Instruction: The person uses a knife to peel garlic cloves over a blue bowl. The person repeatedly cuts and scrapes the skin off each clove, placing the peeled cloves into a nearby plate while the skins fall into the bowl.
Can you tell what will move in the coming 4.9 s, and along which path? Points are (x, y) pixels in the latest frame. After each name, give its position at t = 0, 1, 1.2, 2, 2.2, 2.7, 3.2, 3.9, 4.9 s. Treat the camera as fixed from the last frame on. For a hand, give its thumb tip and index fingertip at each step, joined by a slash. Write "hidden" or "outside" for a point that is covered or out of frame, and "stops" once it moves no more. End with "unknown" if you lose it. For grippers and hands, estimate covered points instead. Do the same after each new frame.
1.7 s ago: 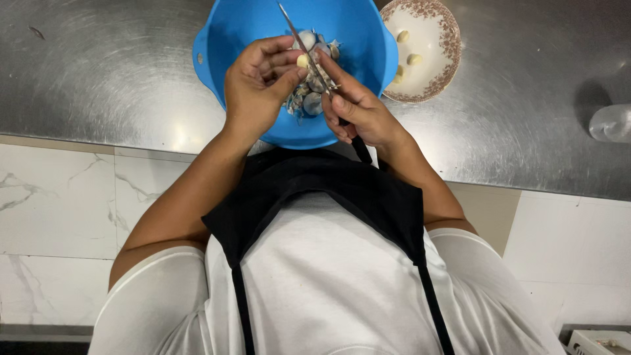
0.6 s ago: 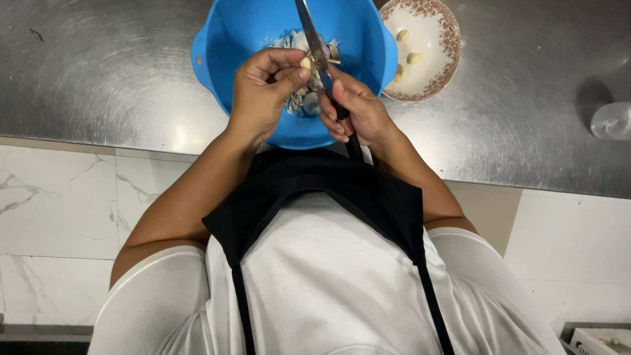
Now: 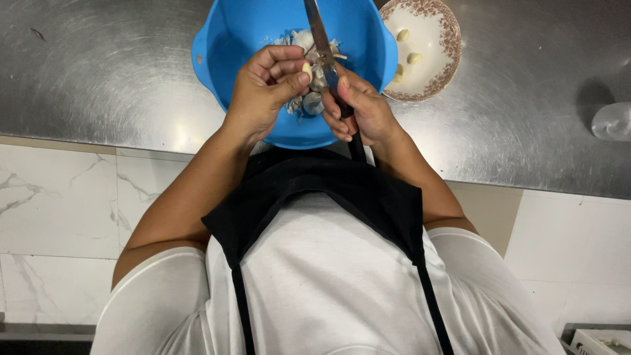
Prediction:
black-handled kitchen knife: (331, 76) (334, 91) (338, 91) (349, 84) (350, 80) (349, 72) (351, 72) (354, 59) (338, 65)
small pale garlic clove: (307, 69) (377, 61) (411, 47) hidden hidden hidden hidden hidden (389, 46)
papery garlic bulb: hidden hidden hidden (276, 94) (276, 94) (305, 73) (313, 92) (318, 90) (313, 88)
left hand: (305, 73)/(303, 52) (379, 67)/(380, 54) (417, 53)/(420, 35) (264, 71)/(269, 51) (269, 75)/(279, 58) (304, 92)/(302, 64) (313, 102)/(322, 76) (318, 106)/(325, 78) (303, 97)/(302, 79)
right hand: (347, 75)/(313, 58) (333, 78)/(326, 100) (343, 75)/(329, 98) (347, 86)/(326, 61) (345, 82)/(324, 59) (334, 81)/(328, 67) (323, 87)/(324, 61) (331, 82)/(326, 59) (310, 91)/(310, 74)

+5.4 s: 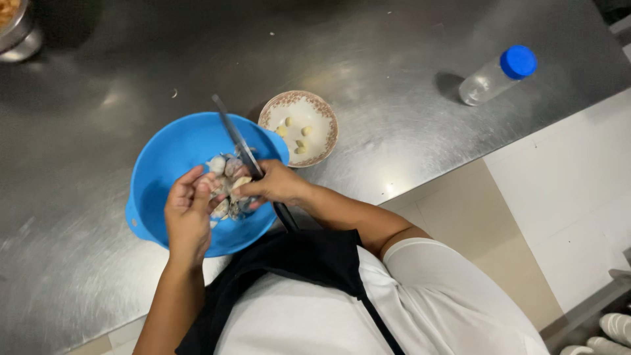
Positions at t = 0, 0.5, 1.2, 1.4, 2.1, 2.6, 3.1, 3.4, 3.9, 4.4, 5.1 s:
black-handled kitchen knife: (253, 166) (247, 171) (245, 137) (239, 145) (225, 184) (230, 177) (231, 174) (238, 173) (239, 170) (237, 171) (243, 174)
papery garlic bulb: (241, 185) (227, 203) stops
tapered pale garlic clove: (208, 185) (228, 184) (215, 154) (211, 145) (213, 174) (221, 178) (222, 171) (220, 171) (220, 166) (225, 168) (215, 177)
left hand: (204, 183)/(205, 171) (229, 189)/(225, 177) (214, 160)/(209, 158) (205, 151)/(204, 138) (215, 178)/(213, 174) (221, 178)/(214, 172) (218, 175)/(217, 168) (221, 177)/(217, 171) (226, 177)/(220, 171) (222, 174)/(219, 165) (213, 182)/(210, 165)
right hand: (238, 192)/(235, 179) (240, 178)/(236, 183) (249, 152)/(239, 151) (246, 153)/(245, 157) (226, 195)/(219, 164) (227, 183)/(222, 160) (234, 177)/(225, 164) (238, 170)/(230, 162) (242, 161)/(236, 174) (240, 163)/(231, 172) (243, 157)/(236, 180)

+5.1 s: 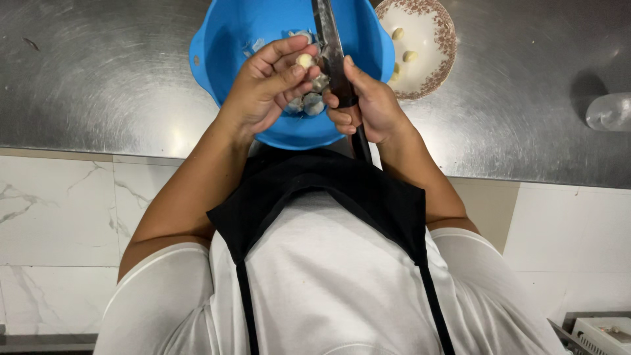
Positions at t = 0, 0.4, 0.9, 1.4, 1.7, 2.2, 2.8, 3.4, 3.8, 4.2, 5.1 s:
black-handled kitchen knife: (338, 75) (327, 73) (328, 72) (325, 72) (336, 69) (318, 73) (321, 70) (316, 72) stops
left hand: (299, 67)/(305, 43) (297, 58)/(300, 41) (302, 59)/(300, 43) (301, 60)/(299, 44) (297, 64)/(295, 47) (304, 68)/(300, 52) (297, 64)/(298, 45) (302, 66)/(299, 48) (299, 65)/(293, 49) (305, 68)/(296, 56) (303, 67)/(297, 55)
right hand: (352, 54)/(325, 79) (342, 72)/(315, 51) (344, 67)/(312, 60) (340, 70)/(313, 55) (347, 59)/(324, 43) (332, 74)/(311, 55) (338, 71)/(310, 53) (329, 75)/(310, 55) (338, 74)/(309, 54) (332, 75)/(308, 56) (333, 78)/(307, 57)

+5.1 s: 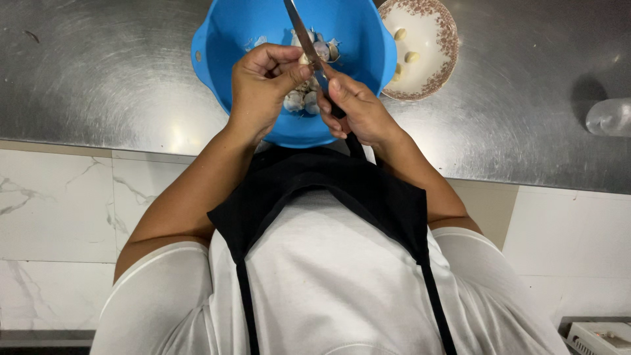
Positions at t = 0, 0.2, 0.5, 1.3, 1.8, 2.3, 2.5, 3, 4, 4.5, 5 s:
black-handled kitchen knife: (318, 72) (322, 72) (321, 72) (324, 70) (331, 69) (338, 71) (331, 71) (311, 86) (322, 73) (332, 71) (329, 74)
tapered pale garlic clove: (305, 59) (306, 59) (306, 59) (307, 62) (310, 70) (300, 53) (301, 56) (303, 53) (305, 57) (304, 64) (310, 65)
left hand: (306, 66)/(300, 54) (307, 66)/(302, 54) (309, 64)/(303, 53) (302, 65)/(303, 54) (308, 71)/(306, 65) (290, 57)/(298, 38) (292, 57)/(299, 38) (296, 62)/(305, 46) (294, 60)/(298, 51) (296, 63)/(305, 49) (302, 66)/(307, 56)
right hand: (336, 78)/(311, 56) (339, 76)/(309, 63) (335, 75)/(316, 55) (340, 74)/(318, 47) (352, 67)/(322, 80) (357, 60)/(338, 100) (345, 72)/(323, 73) (310, 103)/(310, 56) (334, 79)/(316, 53) (346, 68)/(320, 53) (343, 73)/(314, 57)

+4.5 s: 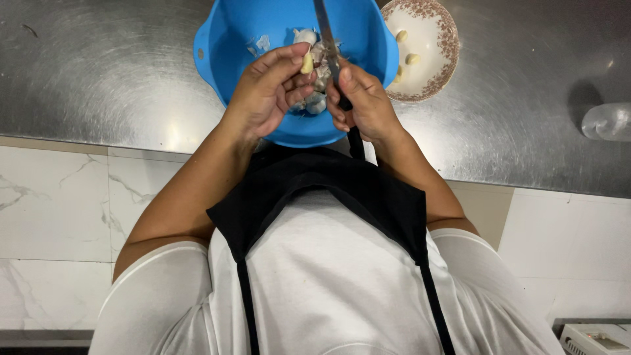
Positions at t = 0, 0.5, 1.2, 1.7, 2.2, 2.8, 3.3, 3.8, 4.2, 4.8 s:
tapered pale garlic clove: (307, 63) (312, 65) (311, 63) (311, 68) (307, 65) (310, 75) (311, 75) (304, 66) (308, 71) (308, 72)
left hand: (299, 62)/(308, 48) (305, 65)/(310, 55) (308, 65)/(306, 56) (304, 62)/(305, 57) (299, 63)/(303, 52) (307, 74)/(298, 41) (308, 71)/(300, 42) (301, 67)/(298, 35) stops
right hand: (348, 68)/(322, 52) (346, 73)/(316, 56) (347, 76)/(317, 55) (342, 71)/(316, 77) (348, 64)/(326, 78) (339, 81)/(315, 66) (341, 77)/(323, 91) (342, 79)/(315, 57) (337, 79)/(314, 63) (346, 73)/(320, 86)

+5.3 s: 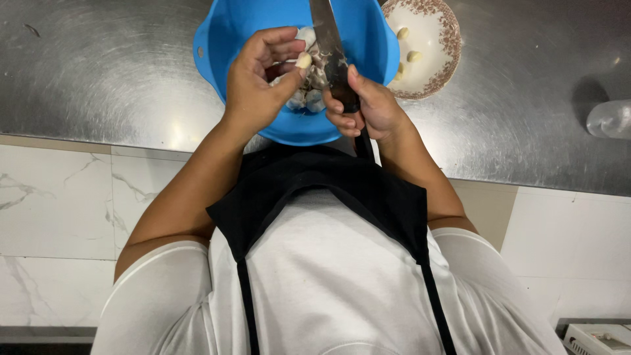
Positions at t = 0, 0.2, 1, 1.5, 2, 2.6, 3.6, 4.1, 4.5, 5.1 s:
black-handled kitchen knife: (337, 76) (335, 78) (326, 77) (330, 75) (330, 71) (344, 69) (330, 74) (328, 71) (326, 75) (324, 76)
left hand: (305, 69)/(294, 31) (312, 73)/(307, 56) (307, 66)/(302, 52) (308, 69)/(306, 54) (304, 68)/(305, 49) (298, 63)/(300, 39) (308, 71)/(303, 47) (311, 71)/(305, 45) (314, 72)/(308, 46) (312, 69)/(297, 33)
right hand: (357, 63)/(335, 95) (355, 68)/(320, 87) (341, 85)/(317, 54) (345, 74)/(315, 61) (345, 68)/(314, 59) (357, 56)/(328, 51) (345, 71)/(315, 71) (346, 69)/(315, 75) (343, 81)/(314, 57) (345, 81)/(315, 65)

